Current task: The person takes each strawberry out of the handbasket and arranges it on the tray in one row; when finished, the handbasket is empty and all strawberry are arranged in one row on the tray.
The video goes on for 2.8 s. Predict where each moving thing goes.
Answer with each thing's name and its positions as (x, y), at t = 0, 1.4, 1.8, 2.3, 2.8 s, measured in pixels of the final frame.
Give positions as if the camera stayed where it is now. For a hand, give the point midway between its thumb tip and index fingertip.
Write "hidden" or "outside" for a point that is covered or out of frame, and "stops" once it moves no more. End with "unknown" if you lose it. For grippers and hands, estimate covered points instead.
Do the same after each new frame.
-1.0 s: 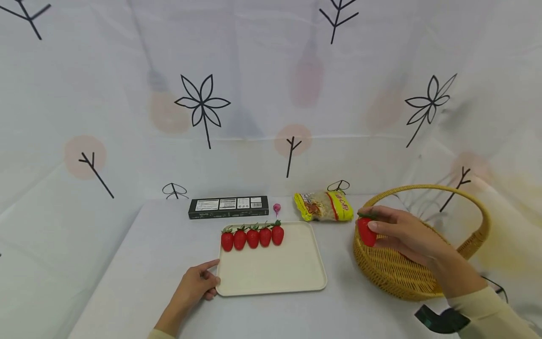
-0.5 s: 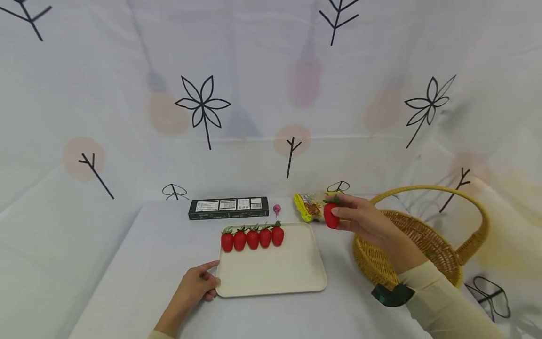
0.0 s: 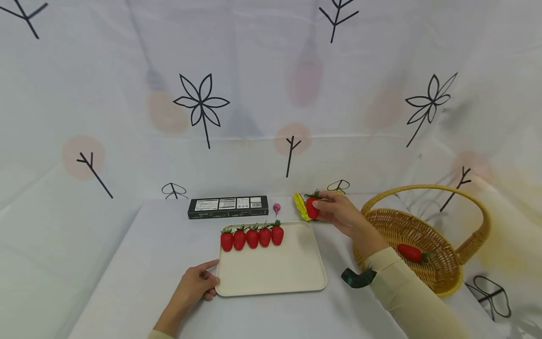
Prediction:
red strawberry: (313, 208) (290, 233) stops
right hand: (321, 200) (297, 227) (300, 227) (306, 224) (350, 225)

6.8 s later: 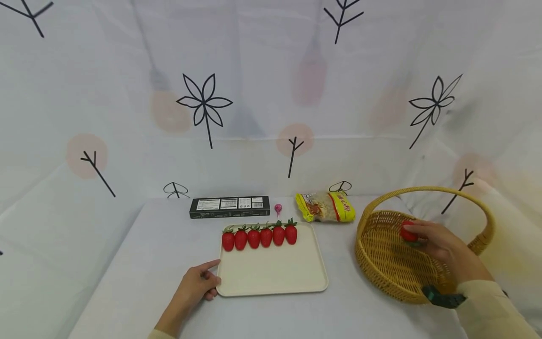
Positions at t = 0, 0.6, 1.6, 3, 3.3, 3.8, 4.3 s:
red strawberry: (409, 235) (413, 232) (379, 231) (309, 221) (306, 226) (304, 231) (303, 233)

